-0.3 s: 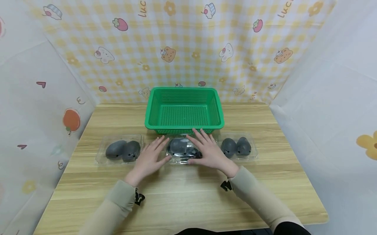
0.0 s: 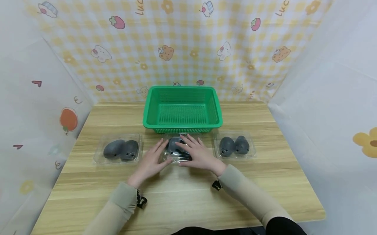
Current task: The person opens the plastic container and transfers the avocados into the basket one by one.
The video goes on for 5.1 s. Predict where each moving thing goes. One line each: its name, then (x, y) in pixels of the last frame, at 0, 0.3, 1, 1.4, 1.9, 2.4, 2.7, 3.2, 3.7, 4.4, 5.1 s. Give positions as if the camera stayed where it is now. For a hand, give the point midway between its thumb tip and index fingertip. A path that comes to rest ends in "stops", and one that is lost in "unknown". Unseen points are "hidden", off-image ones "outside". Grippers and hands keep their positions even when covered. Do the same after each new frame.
dark avocado: (187, 155) (187, 155) (187, 155) (187, 155) (187, 155) (187, 155) (187, 155) (187, 155) (187, 155) (187, 155) (182, 164)
left hand: (167, 150) (168, 152) (167, 152) (167, 152) (167, 150) (164, 149) (163, 150) (161, 150) (162, 150) (160, 151) (154, 155)
right hand: (176, 154) (173, 154) (172, 152) (173, 152) (172, 151) (173, 152) (174, 153) (186, 152) (186, 151) (186, 148) (188, 138)

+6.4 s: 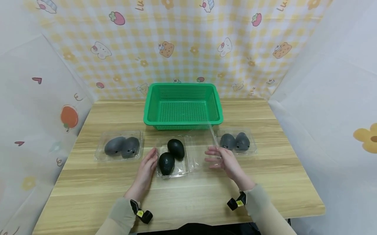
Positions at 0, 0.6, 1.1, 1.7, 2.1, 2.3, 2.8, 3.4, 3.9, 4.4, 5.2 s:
dark avocado: (176, 149) (171, 147) (172, 144) stops
dark avocado: (167, 163) (159, 160) (161, 158) stops
left hand: (153, 153) (150, 149) (150, 147) (152, 144) (151, 147) (149, 150) (151, 154) stops
right hand: (210, 149) (208, 158) (208, 157) (212, 159) (212, 161) (214, 162) (187, 153) (167, 143) (165, 144) stops

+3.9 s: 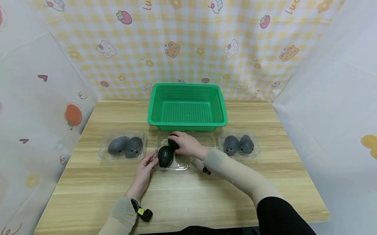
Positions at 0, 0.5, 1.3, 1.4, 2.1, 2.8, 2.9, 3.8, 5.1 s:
dark avocado: (174, 142) (174, 142) (174, 143) (174, 143) (174, 142) (175, 140) (176, 139) (181, 137) (191, 127)
right hand: (169, 145) (169, 145) (168, 145) (168, 145) (167, 144) (168, 143) (168, 143) (173, 141) (184, 131)

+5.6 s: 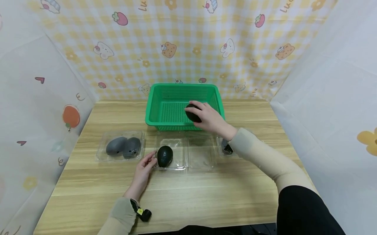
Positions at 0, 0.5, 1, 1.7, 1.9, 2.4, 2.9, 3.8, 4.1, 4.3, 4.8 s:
dark avocado: (194, 113) (198, 104) (199, 101) (200, 104) (201, 106) (202, 110) (202, 111) (200, 113) (201, 114) stops
right hand: (187, 116) (191, 106) (192, 102) (195, 105) (195, 107) (197, 110) unknown

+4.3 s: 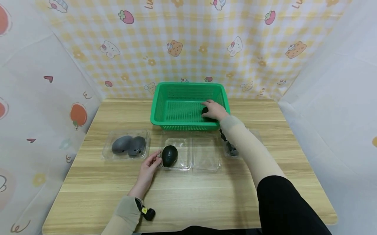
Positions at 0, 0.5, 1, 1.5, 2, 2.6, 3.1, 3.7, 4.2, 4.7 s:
right hand: (199, 109) (194, 106) (176, 128) (167, 157) (165, 159) stops

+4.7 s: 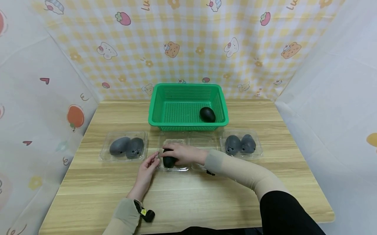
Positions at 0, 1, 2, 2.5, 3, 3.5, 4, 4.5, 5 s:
dark avocado: (170, 158) (170, 157) (172, 151) (173, 148) (175, 144) (177, 140) (180, 135) (183, 128) (186, 120)
right hand: (164, 161) (165, 161) (167, 155) (169, 151) (170, 148) (172, 143) (176, 138) (178, 131) (181, 123)

